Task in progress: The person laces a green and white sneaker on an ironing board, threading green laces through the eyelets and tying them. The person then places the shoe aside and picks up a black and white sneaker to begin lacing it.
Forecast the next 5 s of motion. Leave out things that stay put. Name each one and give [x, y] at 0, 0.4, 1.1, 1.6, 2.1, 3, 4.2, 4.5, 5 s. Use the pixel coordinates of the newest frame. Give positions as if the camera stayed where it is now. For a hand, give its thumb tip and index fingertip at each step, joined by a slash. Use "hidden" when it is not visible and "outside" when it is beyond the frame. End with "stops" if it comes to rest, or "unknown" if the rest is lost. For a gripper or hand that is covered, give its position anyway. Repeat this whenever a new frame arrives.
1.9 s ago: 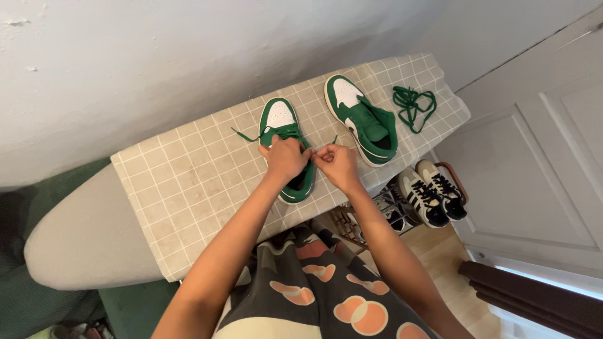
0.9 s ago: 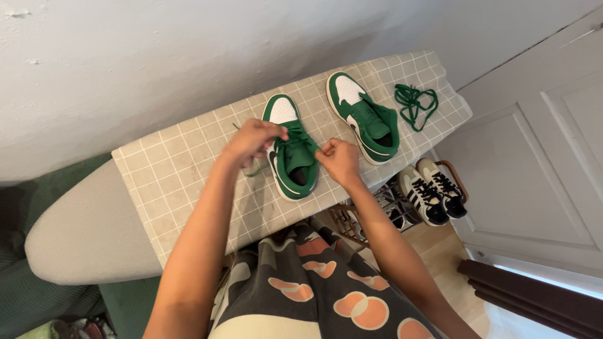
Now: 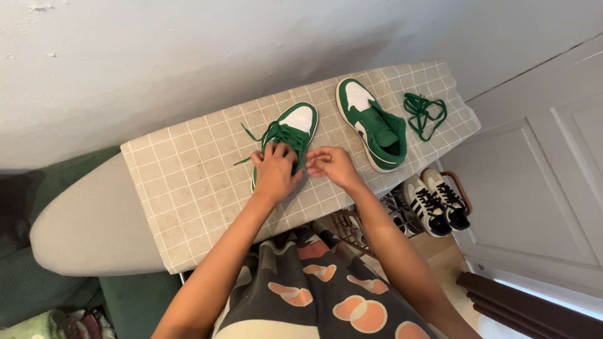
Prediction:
green and white sneaker: [286, 147] [289, 160] [287, 161] [286, 158] [287, 156] [289, 158] [292, 158] [288, 158] [285, 161]
green shoelace: [281, 135] [279, 132] [273, 139] [283, 136] [290, 132] [300, 124] [306, 137] [298, 143] [292, 146]
left hand: [300, 173]/[294, 161] [272, 151]/[270, 145] [268, 142]/[268, 148] [269, 140]/[270, 145] [269, 139]/[270, 144] [269, 140]/[270, 146] [279, 168]/[277, 155] [274, 176]/[273, 166] [273, 156]/[271, 141]
right hand: [314, 162]/[308, 156] [291, 149]/[284, 137] [283, 139]/[281, 138] [284, 145]/[282, 134] [312, 108]/[308, 109] [338, 88]/[340, 85] [333, 98]/[335, 96] [313, 129]/[309, 125] [295, 146]/[298, 145]

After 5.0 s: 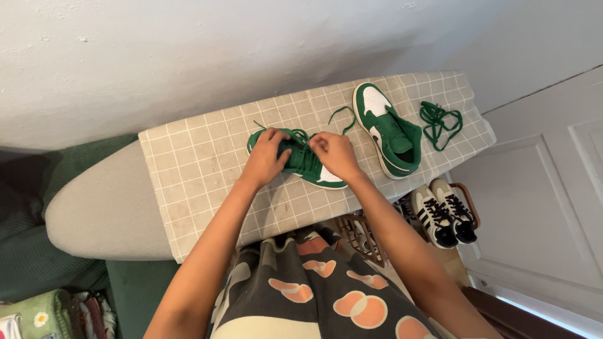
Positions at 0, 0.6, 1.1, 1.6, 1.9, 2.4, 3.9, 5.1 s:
green shoelace: [307, 144] [306, 147] [302, 141] [301, 136] [299, 133] [301, 135] [307, 150] [319, 149]
left hand: [288, 153]/[288, 137] [288, 144]/[288, 135] [292, 142]/[298, 137] [293, 133]/[291, 132] [292, 131]/[285, 125] [291, 134]/[290, 133] [289, 145]/[289, 137] [294, 149]/[294, 139]
right hand: [310, 144]/[313, 144] [301, 137]/[298, 129] [299, 146]/[302, 142] [300, 144]/[301, 140] [299, 143]/[301, 140] [295, 148]/[303, 142] [304, 154]/[309, 152] [328, 133]/[330, 125]

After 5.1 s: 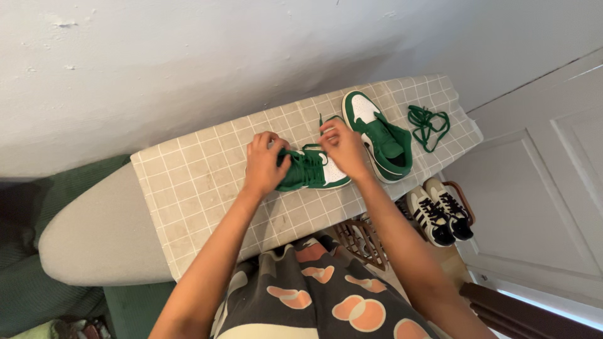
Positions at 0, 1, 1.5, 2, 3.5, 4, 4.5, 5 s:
left hand: [287, 159]/[286, 149] [288, 161]/[290, 152] [283, 158]/[285, 154] [287, 162]/[288, 155] [286, 169]/[287, 161] [288, 162]/[286, 159] [290, 160]/[285, 152] [288, 171]/[284, 161]
right hand: [320, 141]/[321, 133] [302, 157]/[302, 157] [328, 128]/[330, 135] [345, 111]/[332, 112] [302, 172]/[301, 163] [299, 168]/[303, 164] [306, 165]/[309, 170] [337, 158]/[334, 165]

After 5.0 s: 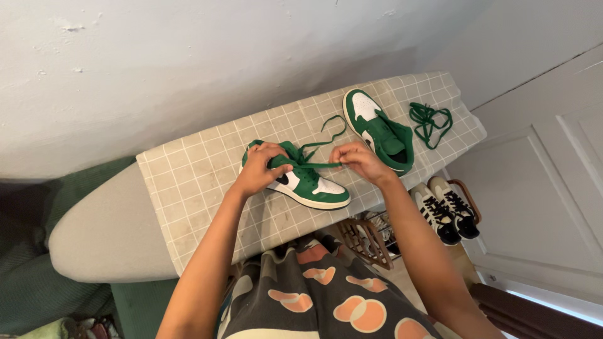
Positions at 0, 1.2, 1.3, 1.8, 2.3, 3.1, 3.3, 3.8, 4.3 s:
green and white sneaker: [294, 176] [295, 156] [294, 156] [294, 160] [296, 160] [298, 162] [298, 160] [297, 164] [296, 167]
green shoelace: [310, 164] [303, 150] [302, 150] [306, 155] [305, 162] stops
left hand: [290, 170]/[286, 161] [290, 170]/[283, 161] [290, 170]/[284, 163] [289, 172]/[284, 163] [289, 181]/[290, 170] [292, 179]/[292, 171] [292, 175]/[291, 168] [288, 150]/[290, 134] [292, 158]/[299, 152]
right hand: [338, 157]/[335, 163] [296, 173]/[305, 166] [293, 175]/[302, 171] [339, 172]/[345, 174] [302, 185]/[304, 182] [297, 183]/[301, 180] [299, 191]/[301, 188] [327, 153]/[322, 142] [315, 159]/[315, 156]

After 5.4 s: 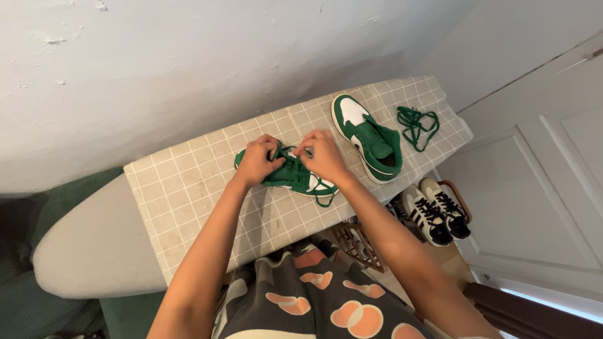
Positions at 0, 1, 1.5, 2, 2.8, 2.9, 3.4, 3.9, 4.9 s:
green shoelace: [298, 163] [298, 167] [297, 166] [299, 162] [303, 160] [304, 161] [308, 156] [297, 164] [299, 163]
left hand: [282, 162]/[266, 159] [278, 155]/[282, 149] [281, 162]/[283, 154] [278, 163]/[282, 152] [277, 156]/[279, 144] [278, 160]/[282, 149] [279, 159]/[281, 152] [281, 160]/[283, 151] [284, 164]/[285, 156]
right hand: [301, 154]/[299, 152] [301, 151]/[292, 154] [298, 157]/[303, 156] [315, 147]/[309, 139] [328, 124]/[316, 123] [335, 120]/[327, 116] [336, 126]/[340, 136] [292, 152]/[289, 149] [304, 143]/[305, 142]

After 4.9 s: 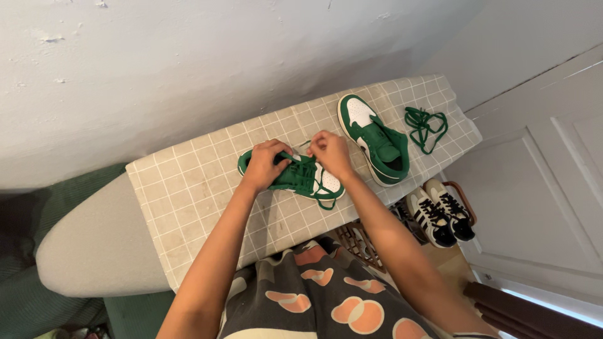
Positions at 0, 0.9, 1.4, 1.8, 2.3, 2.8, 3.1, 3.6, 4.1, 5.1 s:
green shoelace: [303, 162] [299, 161] [298, 160] [299, 161] [295, 158] [296, 162] [302, 161] [302, 154] [307, 146] [300, 154]
left hand: [288, 163]/[290, 154] [293, 183]/[284, 172] [288, 181]/[289, 161] [291, 171]/[290, 161] [285, 158]/[279, 152] [290, 175]/[283, 153] [288, 175]/[284, 162] [292, 178]/[284, 164] [290, 179]/[284, 169] [280, 182]/[283, 172]
right hand: [309, 143]/[310, 141] [301, 176]/[302, 161] [298, 166]/[302, 154] [297, 168]/[297, 154] [299, 168]/[293, 162] [302, 167]/[297, 161] [315, 167]/[317, 162] [324, 125]/[312, 127] [351, 89]/[345, 93] [294, 175]/[296, 177]

